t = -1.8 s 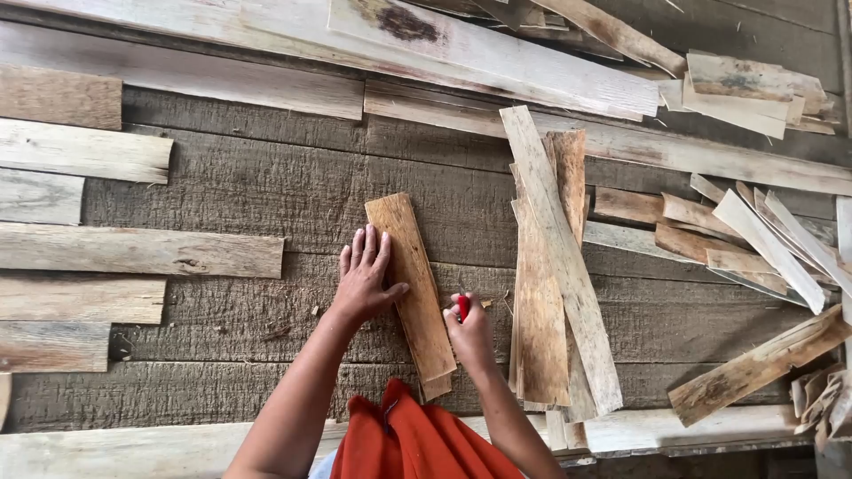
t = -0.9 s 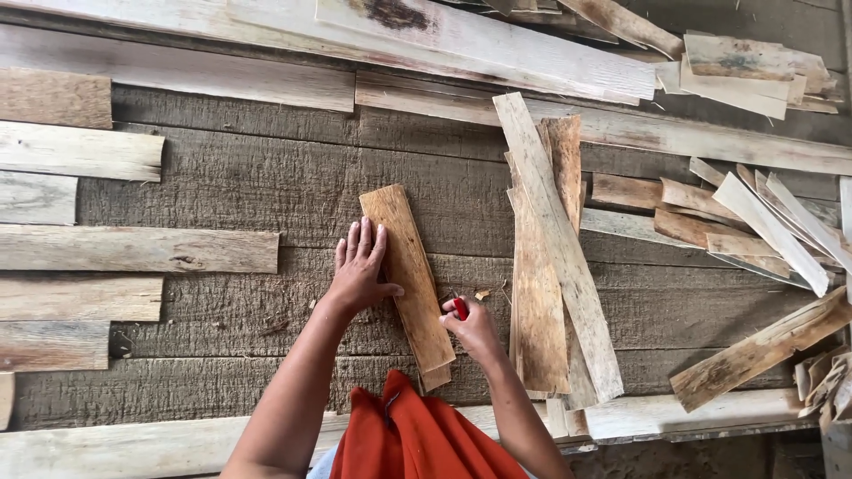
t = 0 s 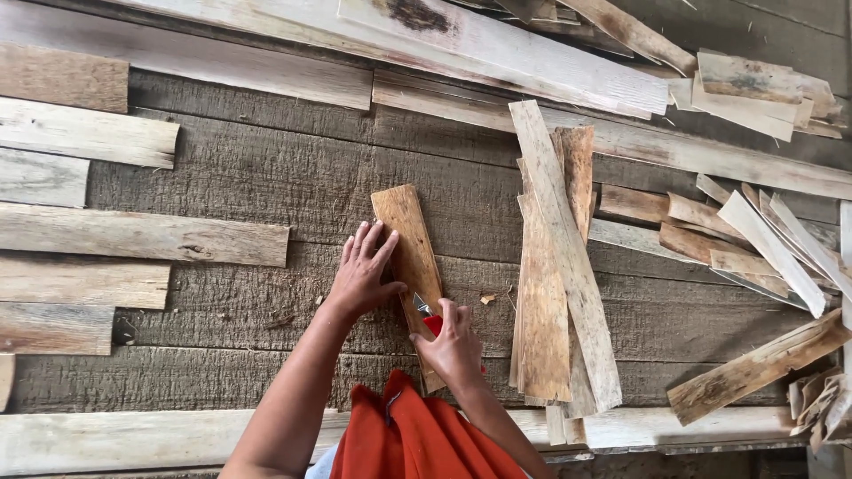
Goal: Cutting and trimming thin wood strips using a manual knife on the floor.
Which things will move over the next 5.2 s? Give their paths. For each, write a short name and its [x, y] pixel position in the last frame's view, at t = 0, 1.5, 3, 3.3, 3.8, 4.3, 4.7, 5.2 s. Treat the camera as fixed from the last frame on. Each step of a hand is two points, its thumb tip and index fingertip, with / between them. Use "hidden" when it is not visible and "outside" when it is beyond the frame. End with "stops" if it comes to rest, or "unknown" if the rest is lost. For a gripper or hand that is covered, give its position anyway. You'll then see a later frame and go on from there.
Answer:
red utility knife: [434, 323] [428, 211] [422, 209] [424, 216] [429, 234] [435, 260] [443, 287] [450, 318]
left hand: [406, 293]/[396, 235] [424, 294]/[411, 224] [423, 289]/[408, 226] [411, 271]/[412, 214] [436, 262]/[410, 215] [429, 262]/[411, 215] [415, 273]/[412, 215] [421, 280]/[411, 217]
right hand: [411, 340]/[440, 303] [423, 219]/[431, 217] [419, 222]/[427, 220] [429, 229]/[428, 230] [430, 249]/[432, 246] [434, 270]/[438, 274] [447, 299]/[446, 301] [456, 332]/[455, 332]

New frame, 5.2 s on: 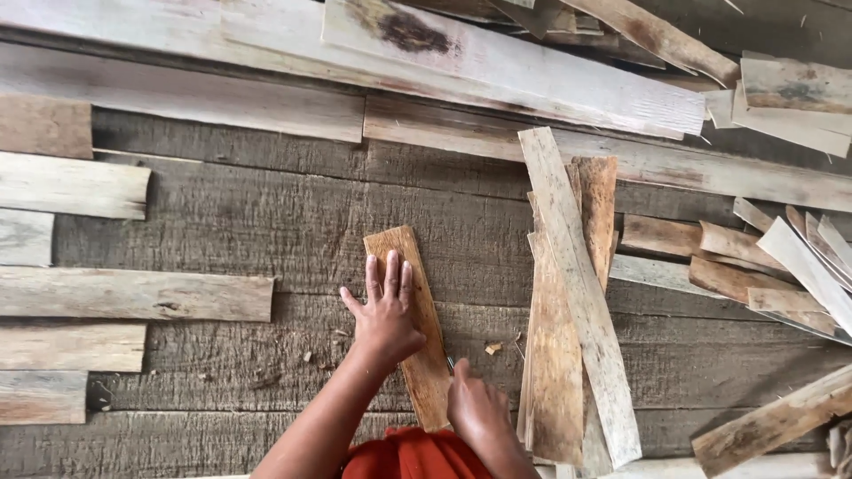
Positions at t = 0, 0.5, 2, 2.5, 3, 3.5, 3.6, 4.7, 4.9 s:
red utility knife: [453, 367] [469, 344] [433, 303] [453, 368] [443, 295] [476, 285] [479, 295] [475, 349] [443, 369]
orange-brown wooden slat: [413, 329] [413, 329] [413, 329] [413, 329] [413, 329] [413, 329] [413, 329] [480, 294] [482, 299]
thin wood sliver: hidden hidden hidden hidden [425, 278] [452, 269] [456, 270] [445, 310] [445, 310]
left hand: [418, 336]/[408, 263] [412, 334]/[410, 263] [433, 313]/[406, 263] [421, 336]/[409, 263] [405, 325]/[405, 263] [413, 331]/[407, 262] [418, 333]/[407, 263] [389, 362]/[407, 343] [395, 367]/[410, 348]
right hand: [459, 385]/[458, 383] [468, 352]/[472, 343] [434, 316]/[440, 307] [457, 385]/[458, 379] [427, 301]/[447, 289] [468, 292]/[478, 282] [458, 303]/[468, 296] [460, 360]/[464, 357] [428, 391]/[447, 361]

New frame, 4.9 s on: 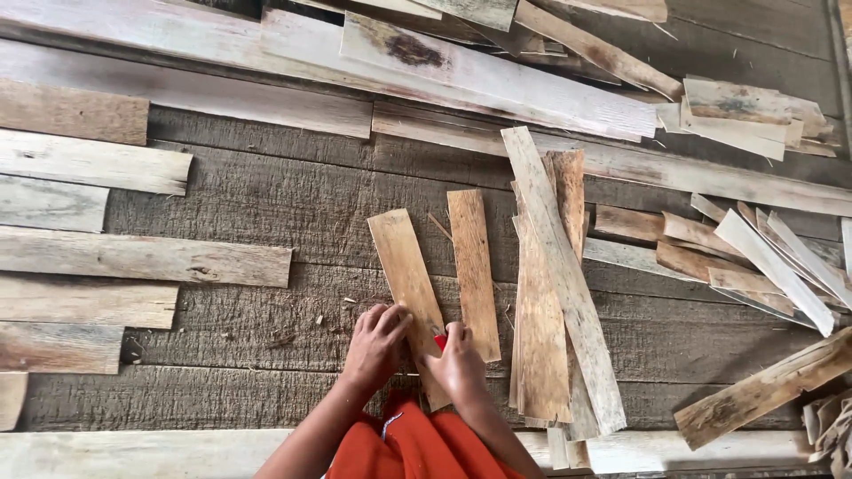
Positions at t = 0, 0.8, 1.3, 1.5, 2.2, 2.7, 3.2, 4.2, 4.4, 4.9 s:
red utility knife: [441, 341] [478, 316] [492, 306] [505, 296] [459, 338] [426, 355] [429, 354] [445, 352] [444, 353] [458, 312]
orange-brown wooden slat: [474, 275] [474, 275] [474, 275] [478, 277] [421, 310] [410, 310] stops
tan wood veneer strip: [411, 306] [386, 282] [369, 295] [368, 312] [405, 312] stops
left hand: [397, 337]/[411, 320] [388, 308]/[385, 298] [388, 322]/[384, 316] [385, 336]/[382, 334] [397, 327]/[399, 315] [404, 320]/[398, 284] [410, 325]/[398, 285] [410, 327]/[399, 286] [411, 327]/[400, 285] [415, 335]/[412, 293]
right hand: [427, 360]/[445, 333] [456, 322]/[465, 311] [471, 317]/[499, 301] [478, 310]/[501, 302] [439, 337]/[444, 337] [399, 367]/[435, 340] [404, 365]/[436, 334] [426, 355]/[434, 348] [426, 357]/[434, 349] [456, 318]/[456, 312]

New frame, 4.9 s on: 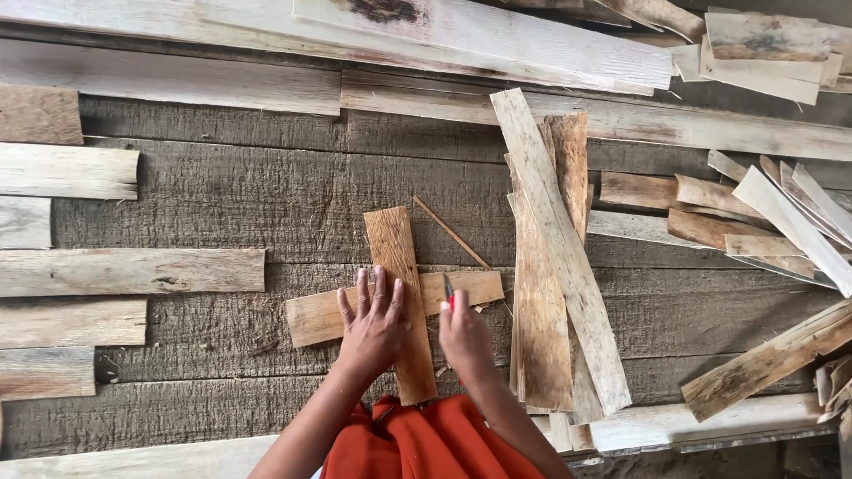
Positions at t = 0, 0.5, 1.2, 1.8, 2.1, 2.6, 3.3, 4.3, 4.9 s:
red utility knife: [451, 301] [427, 299] [424, 298] [433, 337] [427, 292] [426, 298] [447, 340] [430, 315] [428, 293]
left hand: [407, 327]/[401, 283] [406, 337]/[408, 287] [390, 336]/[412, 280] [396, 331]/[410, 280] [401, 334]/[410, 280] [396, 332]/[410, 278] [394, 329]/[412, 279] [402, 334]/[412, 279] [400, 338]/[410, 280]
right hand: [449, 308]/[450, 300] [423, 313]/[431, 301] [428, 314]/[428, 313] [441, 355]/[441, 350] [427, 306]/[434, 297] [427, 311]/[435, 296] [444, 346]/[452, 336] [432, 329]/[436, 318] [428, 307]/[437, 290]

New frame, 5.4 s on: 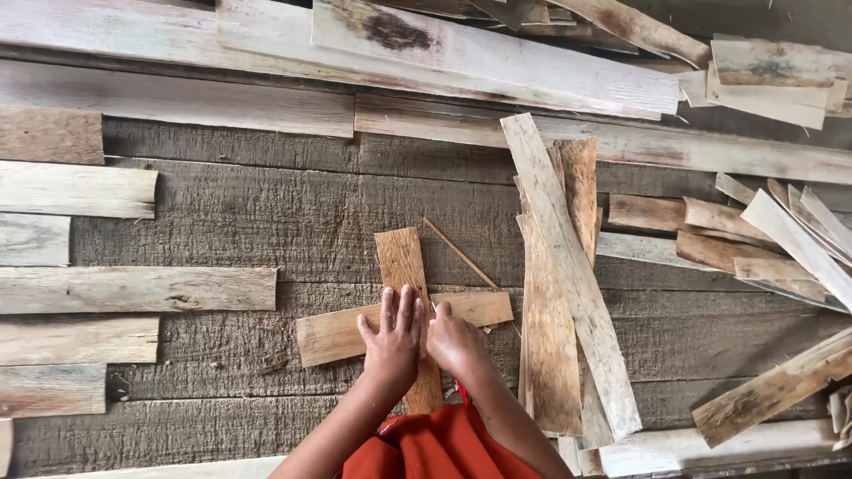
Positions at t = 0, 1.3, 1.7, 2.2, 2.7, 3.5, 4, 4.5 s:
red utility knife: [435, 313] [434, 315] [439, 349] [461, 306] [473, 303] [439, 339] [513, 319] [493, 333]
orange-brown wooden slat: [410, 323] [410, 323] [410, 323] [410, 323] [410, 323] [413, 325] [483, 299] [481, 295]
tan wood veneer strip: [403, 326] [403, 326] [403, 326] [403, 326] [403, 326] [355, 330] [374, 327] [410, 301]
short rectangular veneer piece: hidden hidden hidden [472, 317] [455, 323] [504, 313] stops
left hand: [409, 354]/[419, 300] [405, 354]/[420, 300] [398, 353]/[420, 299] [418, 357]/[416, 306] [420, 358]/[417, 305] [378, 341]/[374, 305] [371, 318]/[378, 306] [351, 307]/[355, 313]
right hand: [436, 321]/[440, 321] [434, 328]/[441, 322] [447, 362]/[447, 354] [455, 317]/[464, 294] [469, 306]/[465, 299] [416, 354]/[441, 339] [494, 320]/[505, 313] [468, 326]/[476, 314]

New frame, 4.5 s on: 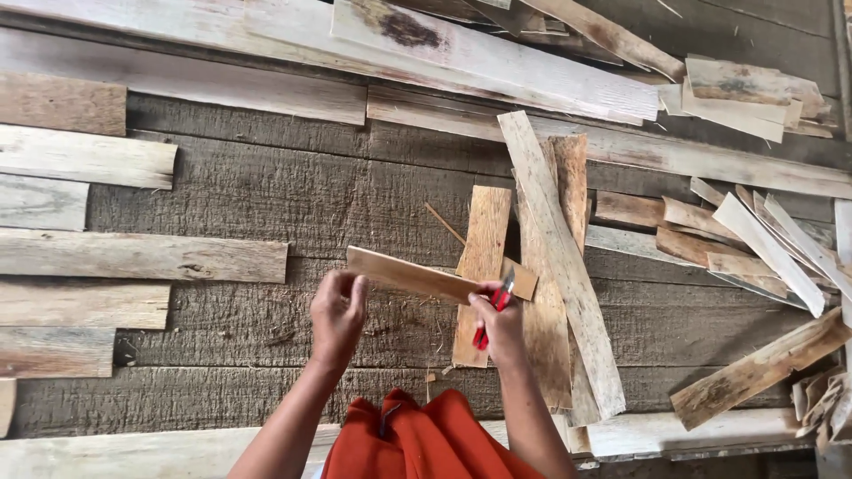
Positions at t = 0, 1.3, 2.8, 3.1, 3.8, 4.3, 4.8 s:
red utility knife: [494, 309] [477, 322] [429, 308] [486, 301] [493, 303] [502, 300] [515, 303]
orange-brown wooden slat: [481, 275] [481, 275] [481, 275] [481, 276] [466, 267] [473, 260] [493, 257]
tan wood veneer strip: [417, 277] [421, 286] [399, 277] [399, 278] [401, 279] [401, 274] [420, 261]
left hand: [362, 280]/[365, 285] [404, 298]/[395, 265] [386, 312]/[381, 288] [395, 317]/[389, 283] [376, 310]/[381, 284] [426, 308]/[385, 259] [403, 294]/[399, 274]
right hand: [471, 301]/[478, 292] [452, 315]/[461, 304] [410, 321]/[432, 304] [458, 310]/[493, 295] [470, 311]/[484, 287] [478, 299]/[493, 280] [495, 297]/[509, 284]

